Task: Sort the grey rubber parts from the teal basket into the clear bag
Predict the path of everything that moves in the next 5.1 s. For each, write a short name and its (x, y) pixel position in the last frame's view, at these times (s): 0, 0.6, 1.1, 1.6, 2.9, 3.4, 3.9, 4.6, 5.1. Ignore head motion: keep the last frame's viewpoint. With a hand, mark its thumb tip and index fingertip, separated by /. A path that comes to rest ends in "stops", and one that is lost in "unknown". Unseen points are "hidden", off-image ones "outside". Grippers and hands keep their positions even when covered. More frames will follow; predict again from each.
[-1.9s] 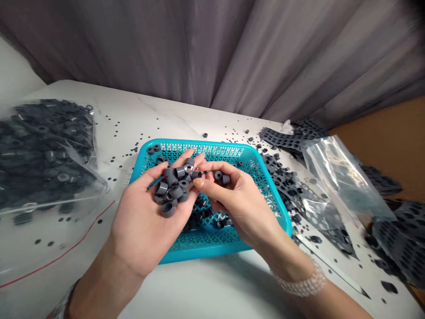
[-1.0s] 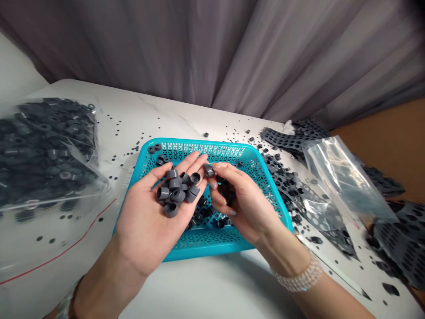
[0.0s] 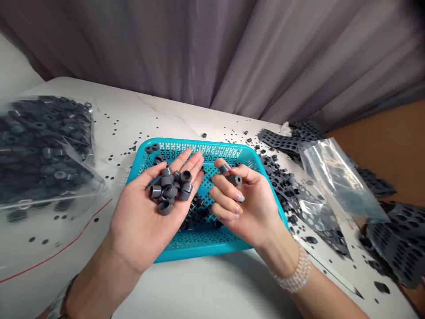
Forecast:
handful of grey rubber parts: (171, 187) (170, 187) (169, 186) (166, 188) (183, 188) (197, 182) (174, 195) (189, 196) (189, 197)
small bunch of grey rubber parts: (231, 179) (229, 189) (212, 200) (210, 200) hidden (12, 210) hidden hidden hidden
left hand: (169, 163)/(187, 149) (168, 163)/(184, 149) (161, 164)/(177, 147) (161, 163)/(178, 147) (172, 168)/(184, 162) (176, 161)/(191, 156) (151, 164)/(172, 151) (182, 170)/(204, 159) (175, 171)/(200, 156)
right hand: (230, 170)/(231, 172) (223, 175)/(225, 175) (188, 184)/(192, 183) (202, 176)/(199, 185) unknown

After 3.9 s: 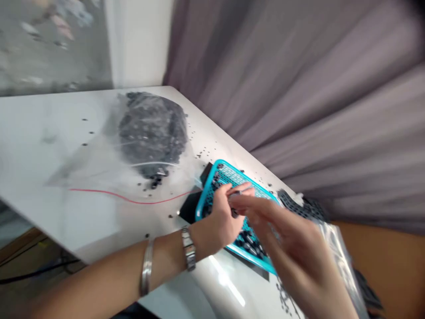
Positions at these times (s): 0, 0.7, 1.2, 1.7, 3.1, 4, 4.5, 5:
handful of grey rubber parts: (234, 204) (237, 210) (237, 210) (235, 210) (243, 214) (181, 209) (149, 183) hidden
left hand: (235, 179)/(246, 177) (245, 191)/(258, 192) (239, 189)/(256, 188) (238, 189)/(251, 185) (249, 187)/(257, 187) unknown
right hand: (244, 216)/(229, 201) (259, 209)/(255, 205) (274, 210)/(275, 205) (273, 208)/(276, 205) (256, 206)/(257, 199) (186, 186)/(179, 186) (160, 149)/(158, 139) (262, 206)/(255, 198)

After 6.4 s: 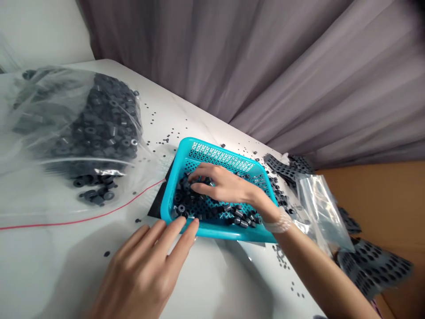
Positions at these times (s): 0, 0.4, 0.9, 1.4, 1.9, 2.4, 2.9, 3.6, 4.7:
handful of grey rubber parts: hidden (186, 204) (238, 165) (218, 171) (199, 178) (199, 181) (196, 185) (201, 197) (199, 193)
left hand: (170, 241)/(197, 222) (166, 244)/(192, 226) (207, 157)/(209, 147) unknown
right hand: (192, 183)/(186, 176) (189, 207)/(181, 196) (232, 162)/(229, 158) (229, 173)/(219, 158) (228, 180)/(229, 171) (242, 171)/(237, 166) (252, 166)/(241, 163) (239, 171)/(237, 171) (240, 172)/(237, 179)

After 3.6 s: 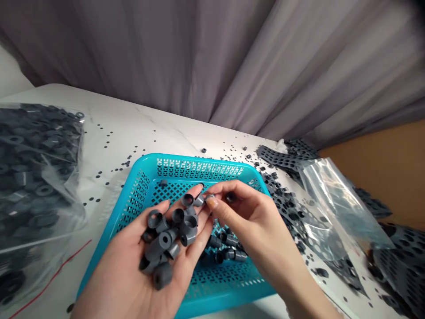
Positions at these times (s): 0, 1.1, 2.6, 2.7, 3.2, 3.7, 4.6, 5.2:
handful of grey rubber parts: (169, 237) (166, 233) (167, 237) (165, 236) (156, 228) (157, 229) (161, 235) (160, 233)
left hand: (161, 213)/(181, 190) (160, 205)/(178, 188) (163, 207)/(175, 179) (160, 201)/(179, 180) (146, 201)/(168, 176) (141, 205)/(164, 181) (158, 198)/(183, 179) (156, 200)/(183, 180)
right hand: (206, 197)/(208, 193) (208, 198)/(208, 208) (211, 199)/(207, 202) (225, 191)/(219, 199) (172, 238)/(186, 242) (195, 206)/(195, 223) (201, 206)/(194, 196) (208, 199)/(204, 203)

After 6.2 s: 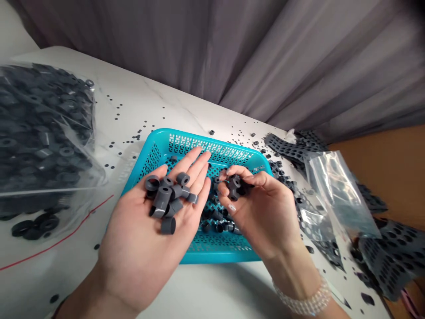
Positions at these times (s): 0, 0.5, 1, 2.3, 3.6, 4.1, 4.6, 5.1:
handful of grey rubber parts: (169, 198) (173, 198) (175, 201) (190, 200) (181, 199) (187, 217) (163, 216) outside
left hand: (171, 166)/(197, 149) (171, 169)/(195, 154) (173, 172)/(198, 157) (181, 170)/(200, 158) (143, 165)/(189, 148) (159, 178)/(205, 157) unknown
right hand: (243, 177)/(237, 176) (198, 192)/(201, 180) (201, 185)/(202, 180) (201, 187)/(204, 177) (201, 186)/(198, 177) (210, 183)/(197, 184) (178, 182)/(163, 187) (2, 236)/outside

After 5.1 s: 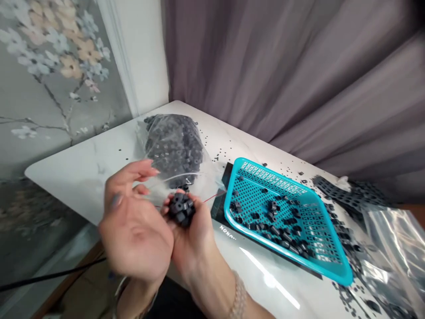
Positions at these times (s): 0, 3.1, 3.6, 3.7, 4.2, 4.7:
handful of grey rubber parts: hidden (284, 211) (274, 212) (272, 212) (263, 213) (270, 214)
right hand: (187, 194)/(185, 192) (292, 214)/(275, 204) (297, 203)/(277, 180) (309, 199)/(286, 174) (320, 201)/(289, 191) (325, 196)/(304, 190)

